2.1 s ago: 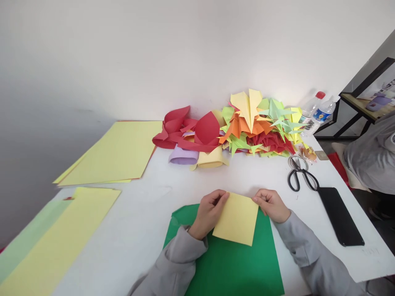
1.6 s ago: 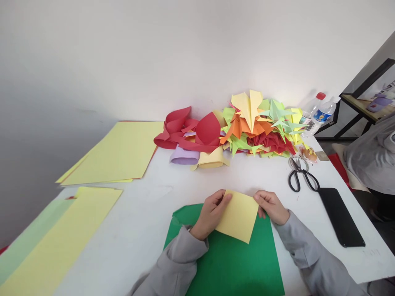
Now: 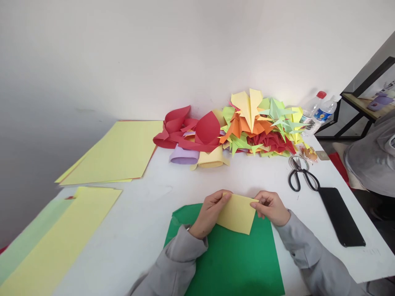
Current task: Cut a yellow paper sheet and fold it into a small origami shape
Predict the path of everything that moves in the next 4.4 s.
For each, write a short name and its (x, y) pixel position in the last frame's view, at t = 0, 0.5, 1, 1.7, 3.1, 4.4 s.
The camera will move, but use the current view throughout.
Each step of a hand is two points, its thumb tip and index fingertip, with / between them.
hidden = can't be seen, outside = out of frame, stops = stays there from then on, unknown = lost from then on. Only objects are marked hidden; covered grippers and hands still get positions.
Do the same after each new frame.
small folded yellow paper: (238, 214) (237, 218) (237, 218) (241, 211) (245, 196) (240, 204)
left hand: (231, 194)/(233, 202) (231, 194)/(235, 201) (233, 195)/(235, 203) (240, 206)/(240, 202) (228, 190)/(226, 195) (229, 192)/(237, 201)
right hand: (250, 203)/(254, 207) (250, 202)/(253, 211) (250, 203)/(252, 210) (252, 199)/(255, 204) (260, 189)/(261, 194) (255, 194)/(257, 204)

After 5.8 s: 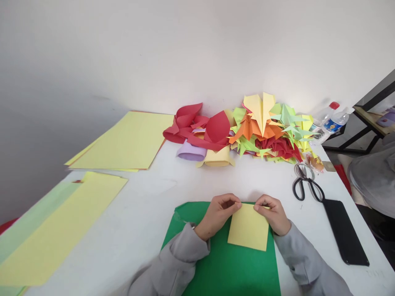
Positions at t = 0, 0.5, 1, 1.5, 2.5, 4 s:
small folded yellow paper: (249, 227) (250, 222) (246, 212) (245, 239) (241, 251) (232, 220)
left hand: (244, 203)/(240, 209) (238, 202)/(234, 207) (232, 196)/(229, 200) (236, 199)/(238, 209) (250, 214)/(245, 214) (227, 190)/(222, 188)
right hand: (254, 206)/(256, 210) (259, 200)/(263, 207) (261, 199)/(262, 206) (256, 213)/(260, 218) (245, 217)/(249, 222) (255, 210)/(259, 214)

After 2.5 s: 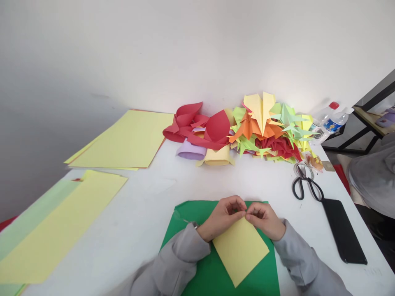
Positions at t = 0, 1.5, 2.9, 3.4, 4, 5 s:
small folded yellow paper: (241, 249) (232, 219) (243, 208) (246, 209) (246, 199) (240, 199)
left hand: (249, 212)/(244, 213) (227, 189)/(222, 187) (243, 221)/(239, 181) (238, 223)/(242, 184) (224, 202)/(234, 180) (230, 190)/(230, 190)
right hand: (245, 216)/(249, 221) (255, 208)/(258, 213) (258, 208)/(253, 205) (256, 213)/(254, 191) (271, 191)/(268, 185) (253, 236)/(253, 208)

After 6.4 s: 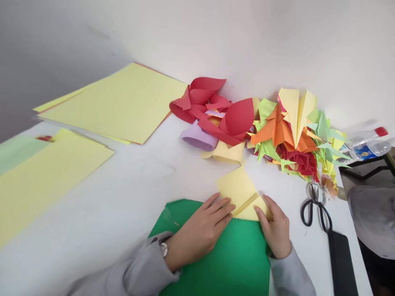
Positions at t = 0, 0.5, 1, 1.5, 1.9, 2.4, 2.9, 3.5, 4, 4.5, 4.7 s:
left hand: (226, 222)/(235, 218) (227, 226)/(235, 219) (234, 232)/(239, 216) (235, 232)/(240, 215) (235, 232)/(240, 215) (235, 233)/(238, 217) (234, 233)/(234, 218) stops

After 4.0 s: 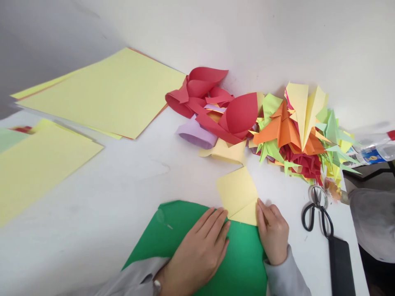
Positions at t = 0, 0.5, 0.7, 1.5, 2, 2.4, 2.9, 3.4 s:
left hand: (229, 239)/(231, 225) (230, 238)/(232, 221) (230, 238)/(231, 223) (232, 241)/(235, 228) (232, 245)/(230, 236) (239, 243)/(242, 223) (244, 253)/(244, 223) (244, 256)/(243, 222)
right hand: (260, 208)/(258, 201) (260, 208)/(258, 200) (260, 208)/(258, 200) (260, 209)/(258, 200) (258, 210)/(258, 200) (251, 215)/(258, 201) (248, 215)/(258, 200) (253, 216)/(262, 196)

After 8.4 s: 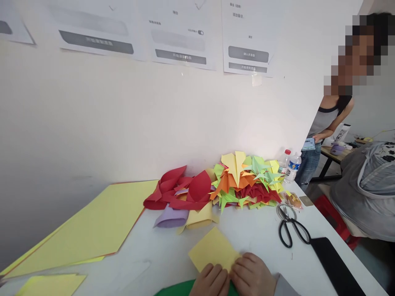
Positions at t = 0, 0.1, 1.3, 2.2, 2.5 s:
right hand: (232, 276)/(231, 278) (232, 276)/(231, 278) (238, 278)/(232, 274) (239, 280)/(231, 276) (240, 286)/(231, 283)

